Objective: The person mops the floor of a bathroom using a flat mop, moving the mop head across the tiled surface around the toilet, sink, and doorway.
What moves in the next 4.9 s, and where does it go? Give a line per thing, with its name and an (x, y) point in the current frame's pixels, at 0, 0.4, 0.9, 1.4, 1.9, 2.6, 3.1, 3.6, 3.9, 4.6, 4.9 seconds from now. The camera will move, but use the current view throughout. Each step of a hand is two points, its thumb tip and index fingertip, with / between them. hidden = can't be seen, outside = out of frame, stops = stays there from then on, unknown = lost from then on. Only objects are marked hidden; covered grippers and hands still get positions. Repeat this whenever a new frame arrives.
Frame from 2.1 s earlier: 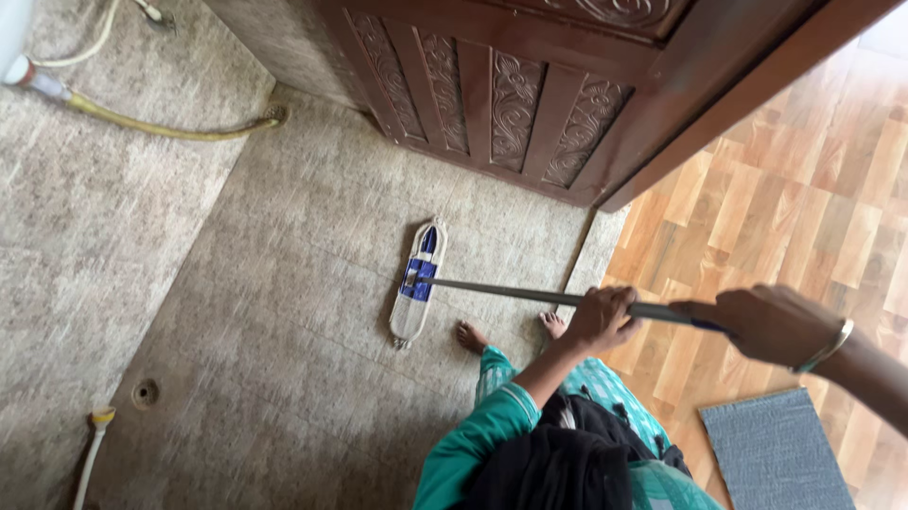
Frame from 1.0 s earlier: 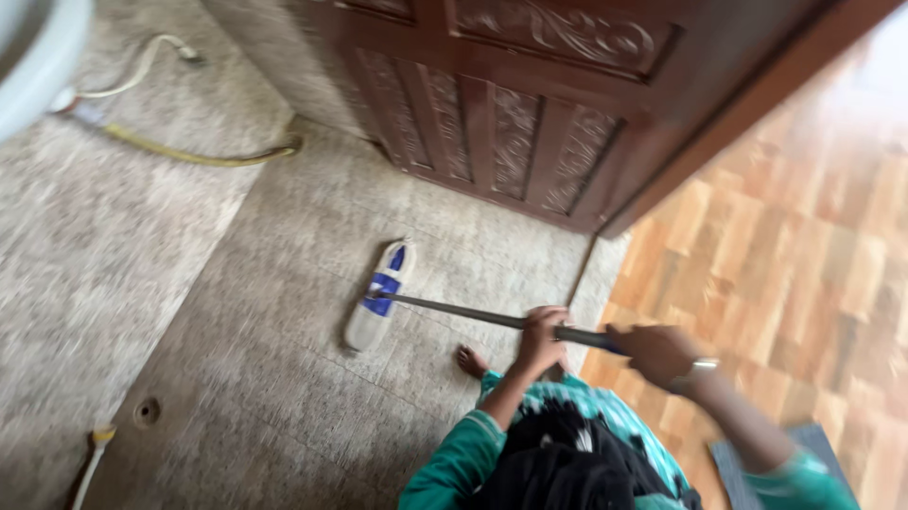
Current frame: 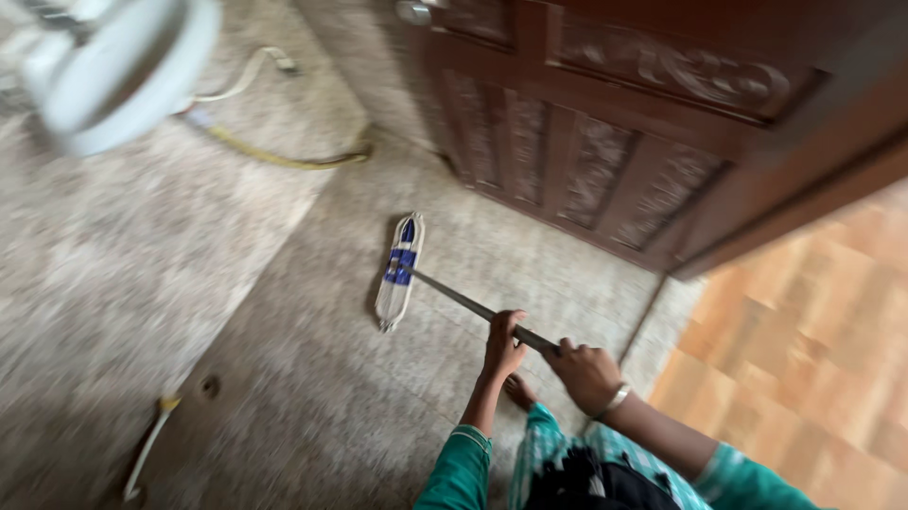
blue and white flat mop with grey handle: (406, 269) (347, 221) (397, 278) (390, 255) (344, 218) (404, 290) (362, 230) (370, 240) (399, 278) (355, 201) (343, 198)
left hand: (529, 330)/(523, 313) (467, 367)/(446, 355) (594, 382)/(578, 364) (564, 383)/(553, 359) (447, 309)/(441, 296) (602, 415)/(590, 383) (511, 322)/(497, 304) (519, 322)/(505, 307) (574, 392)/(562, 371) (478, 267)/(467, 260) (482, 263)/(472, 259)
right hand: (565, 366)/(551, 348) (479, 308)/(467, 295) (585, 401)/(568, 375) (559, 408)/(540, 394) (460, 335)/(447, 324) (532, 458)/(519, 425) (433, 352)/(429, 331) (460, 361)/(460, 346) (501, 431)/(490, 410) (426, 281)/(420, 272) (433, 279)/(433, 272)

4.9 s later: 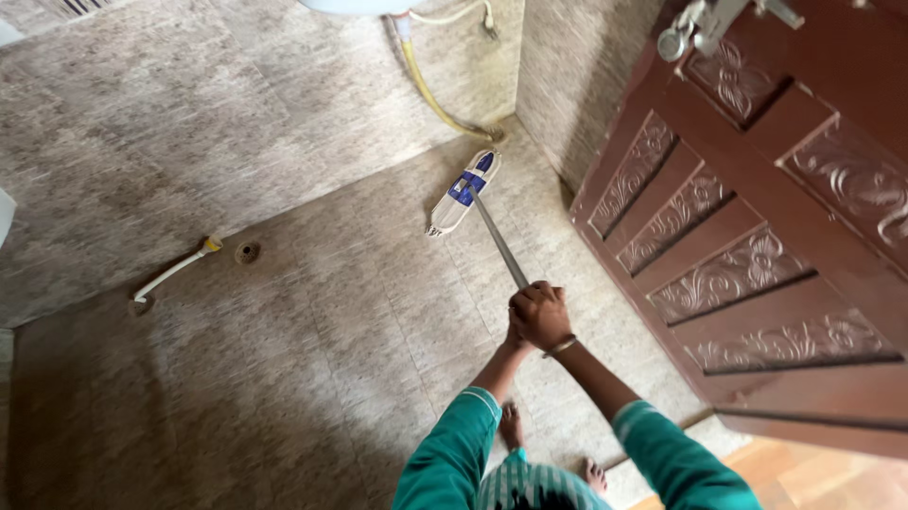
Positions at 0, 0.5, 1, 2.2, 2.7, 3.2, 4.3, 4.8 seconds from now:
blue and white flat mop with grey handle: (470, 190) (510, 289) (493, 259) (464, 307) (440, 222) (448, 253) (416, 223) (479, 301)
left hand: (557, 320)/(549, 311) outside/(688, 504) (657, 456)/(653, 439) outside (561, 387)/(566, 362) (566, 424)/(564, 396) (526, 354)/(521, 338) (649, 454)/(638, 425)
right hand: (512, 312)/(515, 305) (621, 507)/(621, 481) (600, 434)/(607, 418) outside (522, 388)/(522, 361) (520, 418)/(518, 399) (488, 358)/(482, 339) (598, 466)/(590, 436)

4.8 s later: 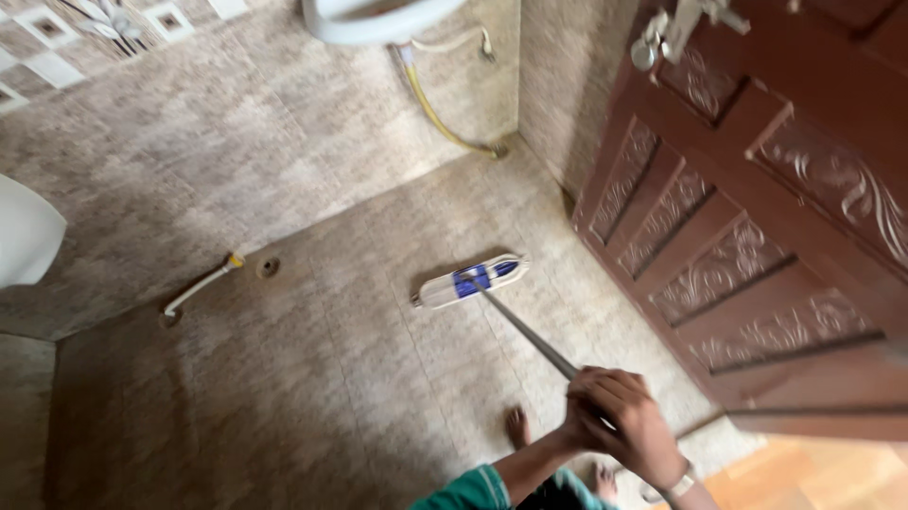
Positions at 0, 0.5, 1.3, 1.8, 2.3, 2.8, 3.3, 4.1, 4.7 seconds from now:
blue and white flat mop with grey handle: (474, 282) (518, 289) (497, 199) (516, 289) (521, 321) (517, 254) (548, 283) (521, 255) (536, 279)
left hand: (634, 416)/(623, 390) outside (554, 326)/(554, 324) (663, 463)/(658, 443) (637, 506)/outside (580, 411)/(577, 408) (664, 466)/(660, 461) (619, 450)/(618, 442) (648, 484)/(652, 469)
right hand: (585, 420)/(576, 392) (594, 500)/(589, 480) (531, 331)/(538, 313) (619, 467)/(625, 427) outside (559, 418)/(550, 398) (654, 460)/(641, 436) (605, 441)/(601, 412) (636, 471)/(641, 442)

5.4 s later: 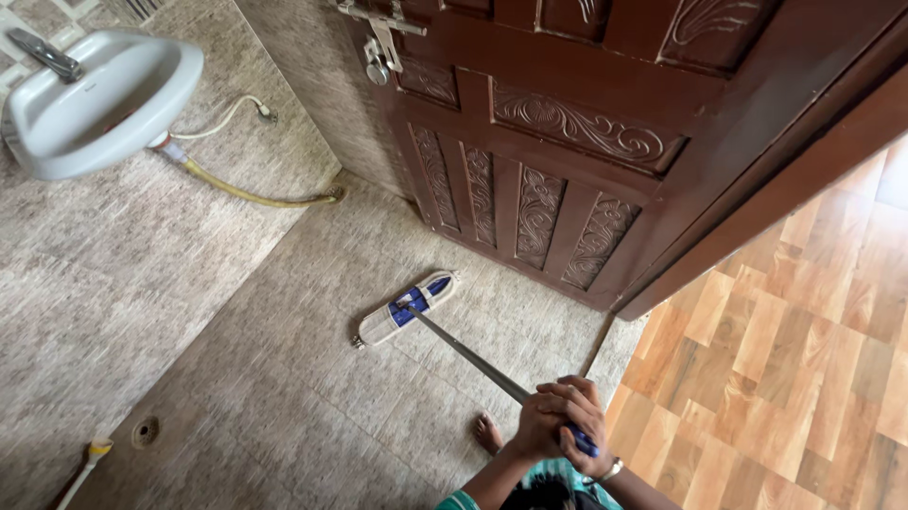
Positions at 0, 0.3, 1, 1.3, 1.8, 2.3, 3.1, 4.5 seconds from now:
blue and white flat mop with grey handle: (410, 309) (388, 266) (432, 331) (436, 327) (361, 270) (346, 284) (349, 298) (373, 316)
left hand: (586, 430)/(583, 419) (522, 378)/(515, 372) (624, 419)/(618, 409) (636, 480)/(636, 461) (505, 353)/(499, 350) (493, 374)/(487, 368) (513, 394)/(503, 382) (539, 423)/(529, 417)
right hand: (557, 433)/(543, 403) (499, 386)/(494, 354) (600, 417)/(586, 391) (614, 484)/(593, 447) (482, 361)/(473, 334) (467, 389)/(465, 356) (485, 412)/(483, 404) (498, 451)/(508, 447)

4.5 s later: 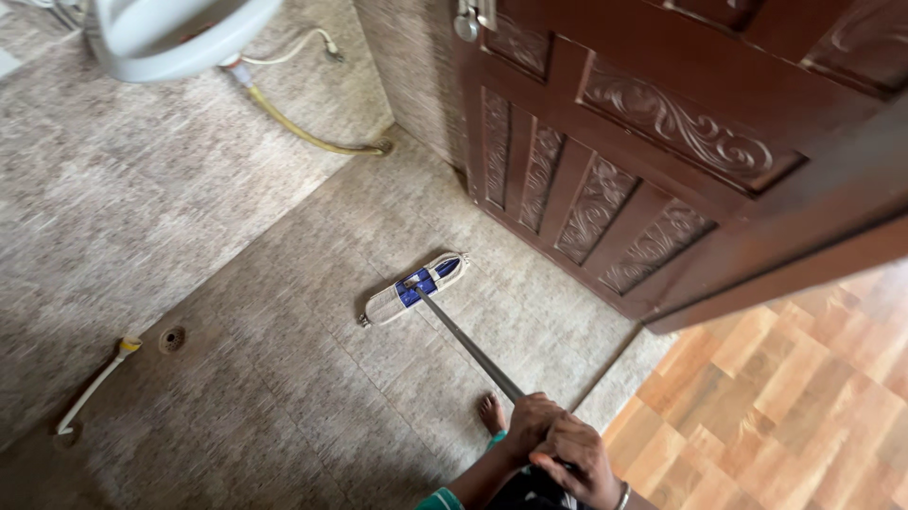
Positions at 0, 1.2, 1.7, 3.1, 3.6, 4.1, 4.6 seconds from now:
blue and white flat mop with grey handle: (418, 289) (406, 296) (379, 264) (407, 306) (375, 253) (394, 291) (417, 324)
left hand: (568, 436)/(557, 427) (565, 422)/(552, 423) (507, 375)/(514, 374) (553, 425)/(546, 409) (499, 354)/(494, 340) (532, 405)/(522, 381) (542, 465)/(542, 453)
right hand: (532, 459)/(543, 457) (529, 457)/(519, 453) (463, 410)/(448, 403) (500, 450)/(483, 441) (451, 370)/(439, 357) (482, 417)/(473, 406) outside/(508, 489)

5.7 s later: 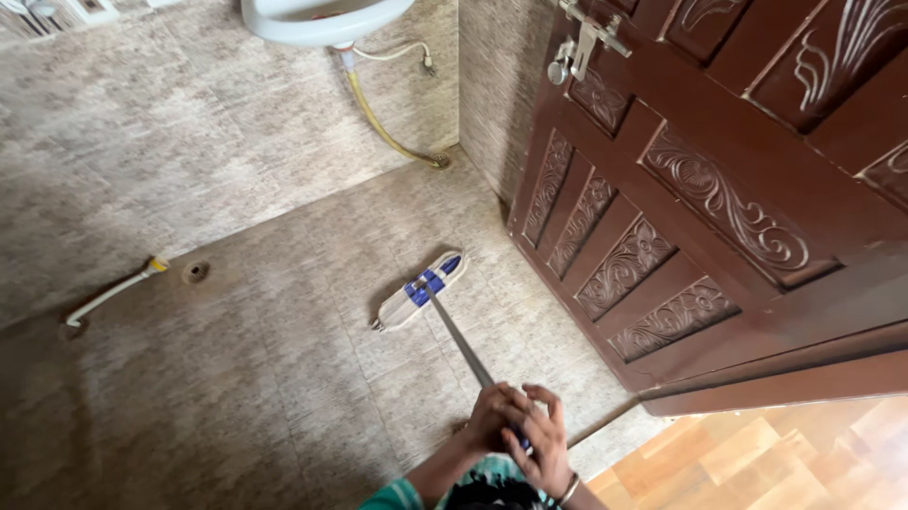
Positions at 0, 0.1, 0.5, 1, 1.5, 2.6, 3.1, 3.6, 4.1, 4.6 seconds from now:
blue and white flat mop with grey handle: (426, 288) (429, 296) (435, 279) (413, 219) (437, 268) (434, 213) (445, 271) (458, 281) (457, 274) (451, 259)
left hand: (538, 424)/(526, 418) (540, 437)/(526, 435) (523, 419)/(515, 419) (483, 332)/(475, 322) (567, 372)/(562, 370) (506, 325)/(492, 318) (531, 393)/(523, 384) (539, 403)/(533, 399) (518, 390)/(515, 381) (543, 388)/(541, 372)
right hand: (507, 430)/(500, 404) (508, 447)/(503, 420) (489, 443)/(482, 423) (453, 339)/(448, 322) (519, 382)/(513, 370) (446, 334)/(444, 320) (474, 407)/(477, 391) (492, 420)/(490, 406) (472, 405)/(473, 394) (499, 371)/(503, 363)

